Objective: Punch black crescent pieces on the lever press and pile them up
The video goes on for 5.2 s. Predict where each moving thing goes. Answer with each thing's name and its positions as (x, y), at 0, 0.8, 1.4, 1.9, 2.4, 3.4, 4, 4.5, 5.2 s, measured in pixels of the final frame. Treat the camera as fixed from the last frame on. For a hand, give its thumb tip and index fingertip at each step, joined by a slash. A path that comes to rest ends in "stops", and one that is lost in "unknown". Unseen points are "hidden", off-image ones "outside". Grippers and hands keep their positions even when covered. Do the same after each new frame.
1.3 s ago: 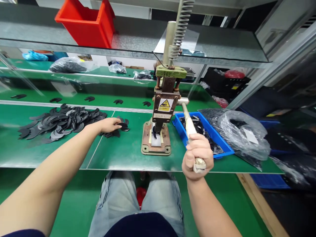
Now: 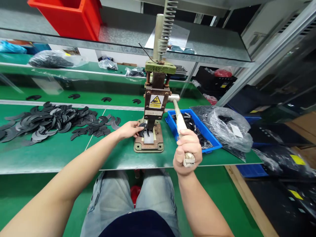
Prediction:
cream press lever handle: (182, 126) (208, 81) (207, 88) stops
black crescent piece with strip: (148, 130) (146, 130) (146, 155) (142, 157) (144, 159) hidden hidden hidden hidden
black crescent piece: (142, 130) (141, 131) (137, 154) (136, 157) (140, 160) hidden hidden hidden hidden
small black strip: hidden hidden hidden hidden hidden hidden hidden (202, 135) (152, 166)
left hand: (147, 129)/(140, 130) (146, 128)/(138, 131) (143, 154)/(132, 154) (139, 151)/(133, 149) (143, 154)/(139, 152) (143, 164)/(140, 167) (145, 167)/(141, 168) (145, 165)/(141, 167) (148, 168)/(151, 163)
right hand: (179, 146)/(180, 151) (225, 105)/(227, 78) (140, 155)/(143, 154) (144, 159)/(142, 158) (148, 163)/(146, 160) (190, 100)/(191, 98) (189, 146)/(189, 140) (197, 135)/(196, 134) (157, 160)/(156, 160)

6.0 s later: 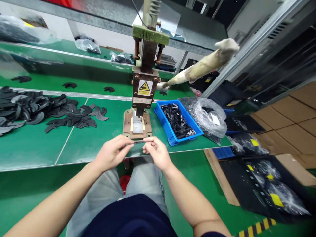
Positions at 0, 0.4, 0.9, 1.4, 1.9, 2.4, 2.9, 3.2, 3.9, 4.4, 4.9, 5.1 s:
cream press lever handle: (197, 70) (195, 70) (171, 113) (171, 112) (172, 112) (172, 114) (173, 115) (173, 115) (172, 111) stops
small black strip: (138, 140) (136, 118) (136, 118) (139, 118) (139, 118) (139, 118) hidden hidden hidden hidden hidden hidden
black crescent piece: hidden hidden (101, 114) (103, 113) (108, 117) (123, 120) (134, 118) (134, 118) stops
black crescent piece: hidden hidden hidden hidden hidden hidden hidden hidden (102, 109) (113, 112) (126, 115) (127, 116)
left hand: (131, 145)/(134, 143) (131, 121)/(133, 121) (133, 121)/(137, 121) (96, 116)/(104, 111) (103, 117)/(105, 117) (125, 120)/(119, 121) (140, 117)/(132, 117) (140, 119)/(135, 118) (108, 111)/(106, 110) (111, 116)/(111, 111) (126, 119)/(119, 119) (131, 118)/(125, 116)
right hand: (148, 142)/(146, 140) (192, 80)/(194, 59) (164, 124)/(166, 128) (166, 129)/(165, 129) (167, 129)/(166, 129) (166, 130)/(166, 129) (166, 129)/(166, 130) (168, 129)/(167, 129) stops

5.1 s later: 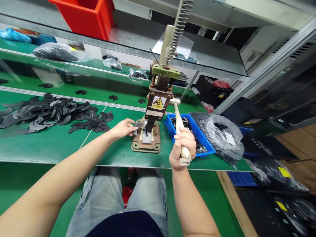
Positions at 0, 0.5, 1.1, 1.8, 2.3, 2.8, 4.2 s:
cream press lever handle: (180, 126) (180, 126) (179, 126) (206, 94) stops
black crescent piece: (147, 128) (147, 128) (147, 128) (144, 144) (148, 155) (145, 148) hidden
black crescent piece: (138, 126) (141, 128) (141, 129) (134, 144) (138, 154) (139, 152) hidden
left hand: (141, 129)/(135, 126) (145, 129)/(140, 129) (146, 130)/(141, 129) (139, 143)/(130, 144) (143, 152)/(137, 154) (141, 151)/(134, 154) (138, 157)/(132, 162)
right hand: (177, 143)/(177, 143) (177, 143)/(177, 143) (179, 141)/(178, 142) (142, 149)/(146, 143) (141, 154)/(143, 155) (143, 156)/(141, 154) (188, 102)/(188, 104)

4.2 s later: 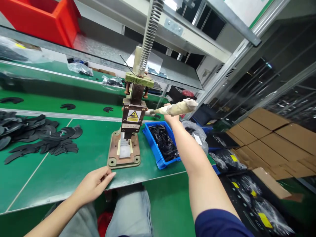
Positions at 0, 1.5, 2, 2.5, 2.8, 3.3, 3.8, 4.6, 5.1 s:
cream press lever handle: (173, 109) (173, 109) (173, 109) (173, 109) (173, 109) (159, 135) (152, 137) stops
small black strip: hidden (139, 163) (113, 175) (114, 168) (121, 142) stops
left hand: (114, 174)/(108, 181) (116, 177)/(108, 180) (112, 179)/(113, 174) (109, 168)/(108, 168) (116, 143)/(117, 142) (118, 143)/(123, 143) (71, 141)/(72, 137) (46, 150)/(41, 144) (49, 147)/(46, 146)
right hand: (162, 111)/(162, 112) (141, 161)/(140, 161) (115, 169)/(116, 171) (118, 169)/(119, 170) (176, 126)/(179, 116) (156, 145)/(159, 150) (152, 154)/(154, 157) stops

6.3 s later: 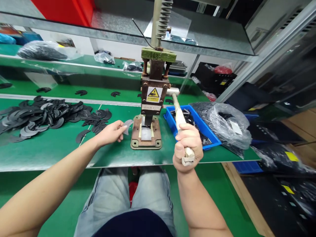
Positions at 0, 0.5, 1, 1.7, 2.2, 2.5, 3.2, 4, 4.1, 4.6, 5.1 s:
cream press lever handle: (181, 120) (182, 121) (180, 120) (179, 120) (179, 120) (179, 120) (179, 119) (178, 118) (178, 117) (213, 76) (213, 76)
black crescent piece: (127, 126) (141, 125) (142, 125) (144, 125) (144, 125) (144, 125) (144, 125) (144, 125) (144, 125) (139, 129) (140, 147)
black crescent piece: (81, 136) (81, 136) (81, 136) (78, 129) (124, 133) (122, 120) (137, 124) (138, 124) (138, 124) (122, 131) (116, 155)
left hand: (129, 127)/(124, 130) (147, 126)/(140, 127) unknown
right hand: (178, 143)/(179, 146) (178, 143)/(179, 147) (177, 142)/(179, 145) (176, 140)/(179, 144) (177, 141)/(179, 145) (177, 142)/(179, 145) (176, 142)/(179, 146) (177, 143)/(180, 145) (178, 141)/(181, 143) (177, 117)/(181, 110) (137, 146)/(138, 146)

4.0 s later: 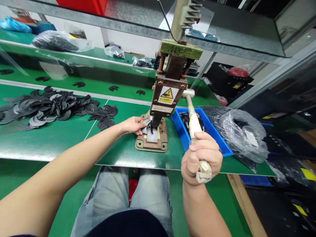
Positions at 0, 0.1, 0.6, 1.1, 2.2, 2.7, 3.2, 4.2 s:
cream press lever handle: (195, 126) (195, 126) (251, 81) stops
black crescent piece: (152, 127) (152, 127) (146, 131) (147, 151) (151, 144) (173, 136) hidden hidden
black crescent piece: (146, 125) (145, 126) (131, 134) (123, 164) (146, 157) (176, 140) hidden hidden
left hand: (151, 125)/(143, 126) (151, 125)/(143, 127) (143, 127)/(135, 132) (142, 149)/(132, 152) (152, 151)/(150, 145) (126, 137)/(123, 139) (125, 139)/(122, 143) (95, 131)/(99, 126)
right hand: (191, 155)/(194, 158) (193, 153)/(196, 156) (192, 124)/(197, 116) (143, 149)/(144, 149) (154, 153)/(153, 150) (180, 134)/(176, 133) (198, 91)/(199, 96) (197, 148)/(198, 141)

